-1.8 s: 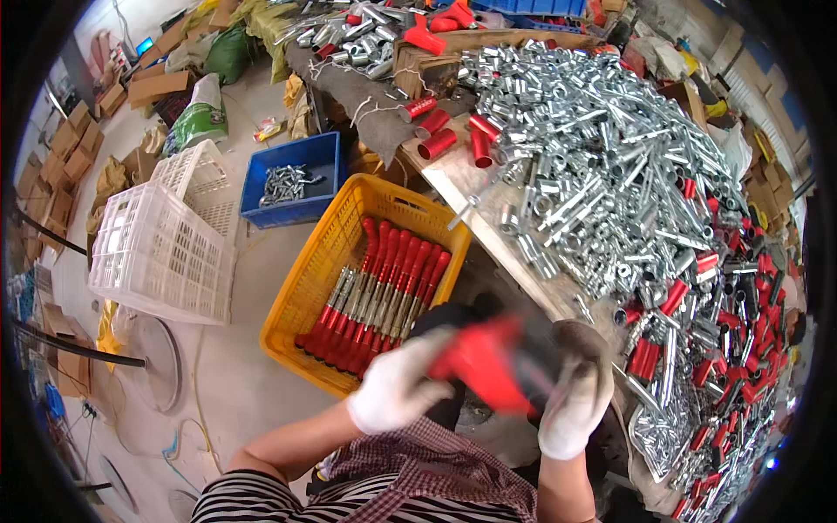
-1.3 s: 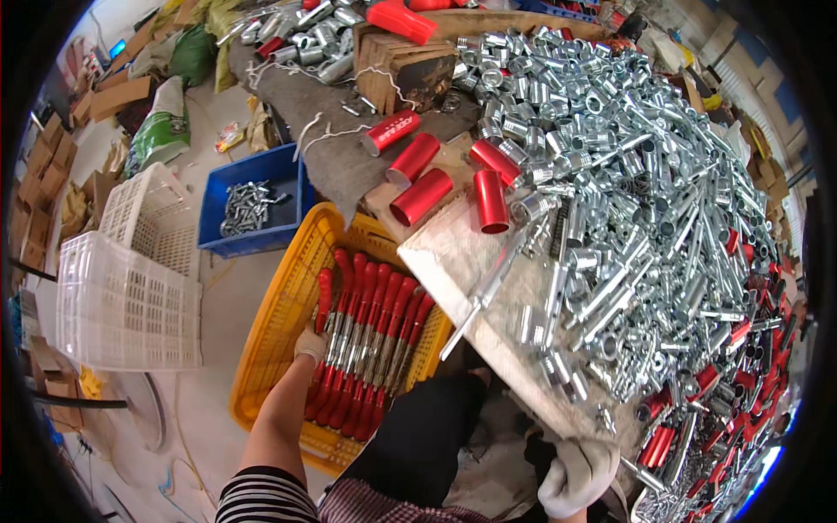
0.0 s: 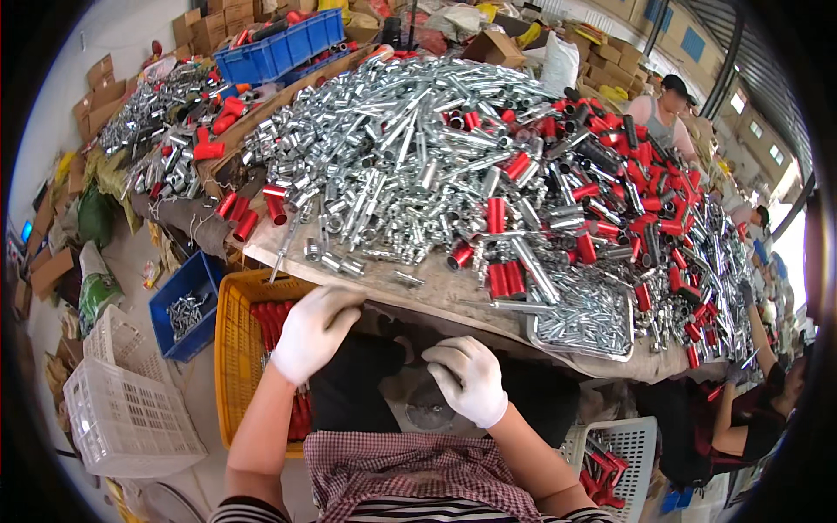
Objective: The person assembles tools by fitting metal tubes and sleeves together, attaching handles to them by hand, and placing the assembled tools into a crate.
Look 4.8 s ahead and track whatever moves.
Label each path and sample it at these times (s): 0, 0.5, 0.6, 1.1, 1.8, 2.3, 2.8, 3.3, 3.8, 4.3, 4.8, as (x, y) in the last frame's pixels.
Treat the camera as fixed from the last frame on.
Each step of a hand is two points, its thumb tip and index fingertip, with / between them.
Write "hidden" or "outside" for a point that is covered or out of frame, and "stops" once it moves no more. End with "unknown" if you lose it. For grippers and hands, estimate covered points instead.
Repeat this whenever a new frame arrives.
steel barrel with inner rod: hidden hidden hidden hidden (333, 236) (414, 386) (412, 377) (393, 379) (414, 268) (411, 368) (454, 385)
short silver sleeve: (544, 285) (544, 285) (544, 285) (544, 285) (544, 285) (544, 285) (544, 285) (529, 269) (474, 369) (461, 392) (467, 399)
short silver sleeve: (523, 252) (523, 252) (523, 252) (523, 252) (523, 252) (523, 252) (523, 252) (504, 244) (472, 256) (440, 268) (440, 268)
left hand: (347, 314)/(353, 296) (293, 234)/(296, 221) (277, 250)/(278, 238) (290, 241)/(287, 228) (346, 251)/(346, 231) (409, 370)/(411, 375) (390, 362)/(400, 361) (377, 340)/(400, 345) (430, 270)/(430, 264) (375, 328)/(398, 322) (481, 413)/(479, 389)
right hand: (433, 367)/(428, 356) (464, 400)/(455, 393) (458, 399)/(448, 393) (436, 413)/(428, 406) (441, 387)/(421, 379) (443, 403)/(437, 387) (493, 333)/(500, 325) (520, 277)/(530, 265) (466, 382)/(467, 362) (450, 404)/(457, 376) (488, 404)/(453, 399)

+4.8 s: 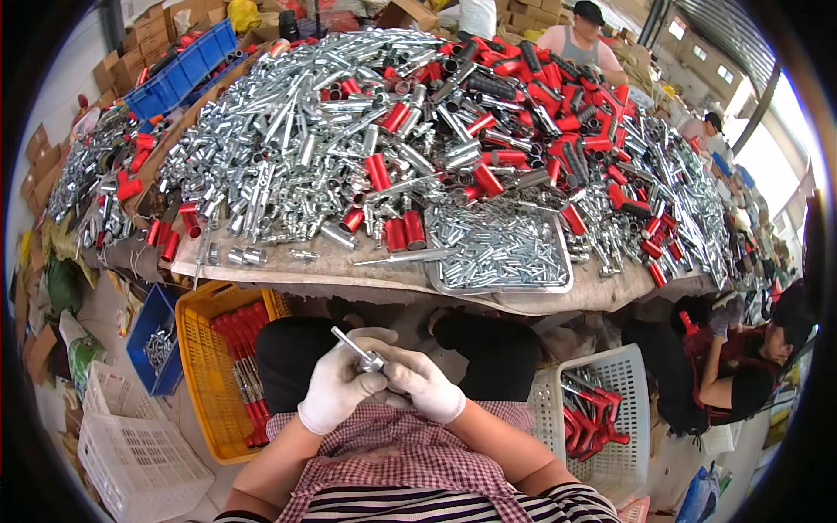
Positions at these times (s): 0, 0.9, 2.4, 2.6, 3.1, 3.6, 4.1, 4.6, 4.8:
steel barrel with inner rod: (358, 349) (353, 344) (335, 356) (326, 363) (315, 349) (324, 354) (333, 371) hidden hidden
short silver sleeve: (373, 362) (318, 329) (296, 331) (287, 338) (271, 324) (278, 333) (306, 358) (325, 354) (309, 347)
long dark steel tube: hidden hidden hidden hidden (531, 127) (401, 380) (362, 386) (367, 387) (352, 382)
left hand: (386, 374)/(390, 350) (302, 323)/(314, 309) (307, 337)/(283, 304) (298, 341)/(277, 313) (283, 329)/(262, 302) (292, 338)/(271, 305) (293, 330)/(320, 350) (309, 326)/(338, 342) (289, 315)/(317, 323)
right hand: (394, 364)/(369, 365) (495, 225)/(484, 212) (499, 154)/(496, 152) (508, 142)/(507, 140) (513, 138)/(517, 137) (408, 404)/(408, 375) (390, 367)/(374, 377) (382, 367)/(365, 376) (386, 360)/(378, 355)

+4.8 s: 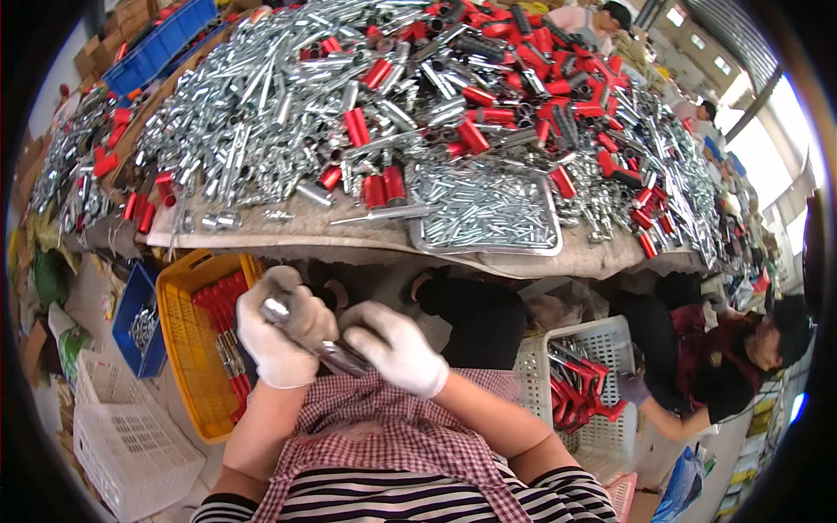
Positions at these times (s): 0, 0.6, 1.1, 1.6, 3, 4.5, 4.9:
short silver sleeve: (277, 310) (255, 321) (250, 308) (276, 324) (219, 325) (255, 338) (239, 323)
long dark steel tube: (327, 348) (306, 360) (300, 343) (314, 349) (303, 297) (313, 328) (294, 305)
red metal sleeve: (356, 127) (356, 127) (356, 127) (356, 127) (389, 273) (368, 314) (345, 284)
left hand: (259, 278)/(287, 284) (241, 292)/(263, 290) (236, 281)/(259, 270) (262, 294)/(291, 293) (239, 307)/(273, 292) (269, 310)/(315, 303) (262, 289)/(300, 280)
right hand: (363, 323)/(355, 318) (487, 210)/(490, 205) (332, 357)/(335, 351) (332, 366)/(333, 340) (404, 284)/(404, 252) (374, 325)/(384, 260) (410, 170)/(421, 166)

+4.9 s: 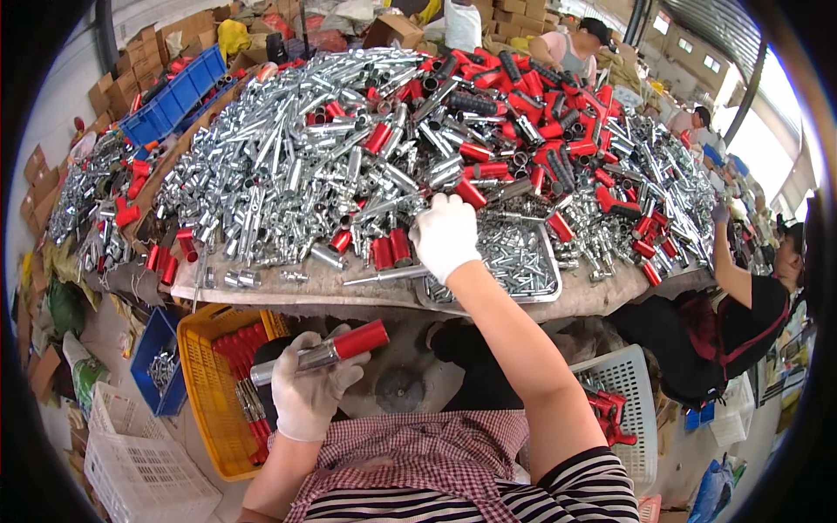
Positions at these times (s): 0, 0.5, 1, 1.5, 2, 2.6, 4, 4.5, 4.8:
short silver sleeve: (264, 373) (256, 358) (268, 346) (247, 343) (296, 339) (286, 348) (233, 352) (251, 349) (223, 310)
long dark steel tube: (314, 358) (299, 335) (314, 324) (285, 315) (339, 332) (317, 335) (284, 372) (289, 372) (274, 355)
red metal sleeve: (360, 340) (341, 313) (360, 304) (322, 291) (388, 319) (357, 308) (324, 387) (321, 394) (312, 396)
red and black pistol grip: hidden hidden hidden hidden hidden (549, 158) (401, 418) (374, 422) (375, 439)
left hand: (285, 344)/(319, 336) (264, 327)/(299, 317) (281, 315)/(315, 305) (252, 309)/(286, 295) (308, 313)/(344, 306) (285, 316)/(322, 303) (253, 337)/(281, 343) (280, 332)/(276, 351) (263, 330)/(266, 340)
right hand: (417, 231)/(427, 226) (437, 262)/(442, 253) (434, 188)/(437, 182) (377, 253)/(374, 247) (422, 294)/(421, 290) (548, 172)/(564, 159) (406, 407)/(375, 376) (365, 420)/(353, 393) (373, 412)/(346, 413)

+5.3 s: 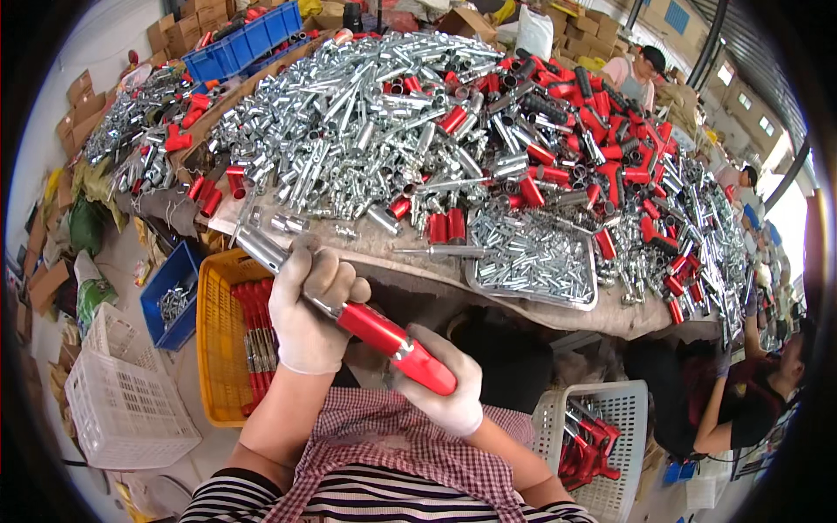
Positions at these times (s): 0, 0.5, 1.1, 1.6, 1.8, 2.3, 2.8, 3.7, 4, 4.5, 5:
short silver sleeve: (259, 246) (283, 262) (241, 300) (254, 279) (244, 282) (260, 262) (243, 237) hidden hidden hidden hidden
long dark steel tube: (318, 295) (319, 300) (289, 336) (325, 304) (315, 312) hidden hidden hidden hidden hidden hidden
red metal sleeve: (371, 328) (355, 330) (395, 401) (387, 318) (372, 331) (317, 327) (335, 323) (406, 369) (354, 337) (344, 346) (371, 374)
red and black pistol grip: (426, 369) (408, 367) (411, 453) (441, 377) (430, 385) (399, 355) (377, 359) (467, 377) (433, 352) (399, 368) (426, 385)
left hand: (288, 247)/(312, 241) (324, 259)/(311, 283) (289, 310)/(323, 367) (298, 287)/(327, 259) (297, 316)/(325, 290) (264, 245)/(268, 278) (286, 238)/(279, 279) (358, 346)/(364, 343) (330, 358)/(333, 341) (349, 352)/(344, 323) (347, 375)/(351, 366)
right hand: (400, 379)/(400, 339) (392, 368)/(387, 336) (408, 393)/(367, 400) (445, 357)/(421, 319) (422, 366)/(403, 327) (375, 372)/(366, 339) (371, 364)/(345, 334) (456, 393)/(452, 337) (428, 373)/(434, 344) (411, 385)/(414, 371) (436, 372)/(435, 354)

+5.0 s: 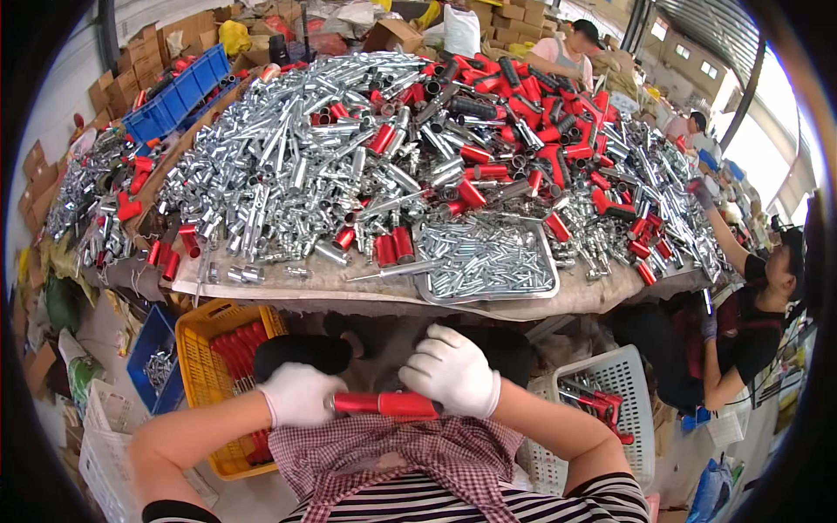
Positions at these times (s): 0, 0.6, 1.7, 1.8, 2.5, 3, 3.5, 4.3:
short silver sleeve: hidden (358, 336) (396, 346) (403, 347) (329, 366) (339, 387) (352, 391) (351, 386)
long dark steel tube: hidden (379, 367) (407, 367) (411, 368) (357, 380) (371, 397) hidden hidden
red and black pistol grip: (409, 404) (423, 419) (433, 420) (430, 420) (469, 391) (480, 399) (479, 396) (474, 388)
small stepped steel nozzle: (298, 271) (307, 269) (363, 323) (372, 323) hidden hidden hidden hidden
left hand: (334, 407)/(336, 398) (305, 277)/(312, 263) (334, 327)/(343, 305) (263, 260)/(263, 253) (317, 364)/(327, 344) (330, 387)/(328, 351) (338, 410)/(350, 390) (347, 401)/(343, 371)
right hand: (416, 390)/(412, 373) (370, 379)/(363, 367) (401, 388)/(396, 378) (403, 389)/(397, 378) (366, 398)/(360, 358) (367, 409)/(372, 390) stops

